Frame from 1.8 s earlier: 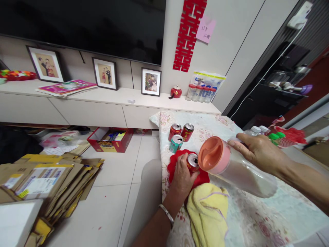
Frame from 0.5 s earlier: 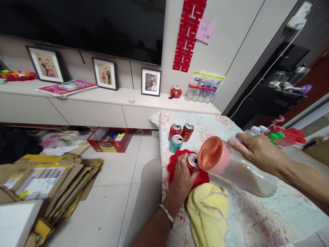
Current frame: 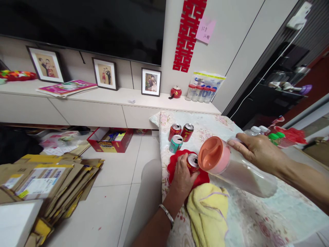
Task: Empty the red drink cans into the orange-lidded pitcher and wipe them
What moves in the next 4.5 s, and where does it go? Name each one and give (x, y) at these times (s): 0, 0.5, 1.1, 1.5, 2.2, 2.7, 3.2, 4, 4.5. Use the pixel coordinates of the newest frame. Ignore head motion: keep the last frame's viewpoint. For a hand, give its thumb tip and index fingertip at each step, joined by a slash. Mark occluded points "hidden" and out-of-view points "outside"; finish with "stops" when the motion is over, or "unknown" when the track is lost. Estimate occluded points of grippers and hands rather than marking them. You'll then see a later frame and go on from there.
orange-lidded clear pitcher: (236, 168) (236, 168) (236, 167) (234, 168) (233, 152) (230, 151) (232, 154) stops
red drink can: (193, 163) (193, 163) (192, 164) (191, 164) (189, 164) (187, 163) (188, 163) (190, 164) (196, 173)
yellow towel: (209, 213) (209, 213) (209, 213) (209, 213) (209, 213) (209, 213) (209, 213) (205, 209) (219, 214)
left hand: (195, 170)/(187, 154) (195, 170)/(187, 154) (194, 170)/(187, 154) (194, 169)/(186, 154) (193, 168)/(184, 153) (192, 168)/(181, 153) (193, 169)/(184, 153) (198, 172)/(189, 155) (206, 183)/(195, 163)
right hand: (229, 143)/(242, 150) (230, 143)/(243, 151) (229, 139)/(243, 149) (230, 141)/(244, 152) (269, 132)/(269, 149) (266, 146)/(261, 160) (268, 152)/(257, 159) (199, 213)/(194, 194) (227, 192)/(220, 184)

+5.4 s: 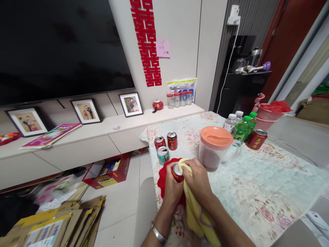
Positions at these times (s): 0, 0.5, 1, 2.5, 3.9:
left hand: (188, 176)/(178, 164) (188, 176)/(176, 164) (190, 178)/(178, 164) (179, 172)/(170, 163) (176, 173)/(169, 163)
right hand: (185, 166)/(181, 165) (186, 170)/(180, 169) (184, 165)/(184, 168) (185, 171)/(178, 164) (183, 175)/(180, 177)

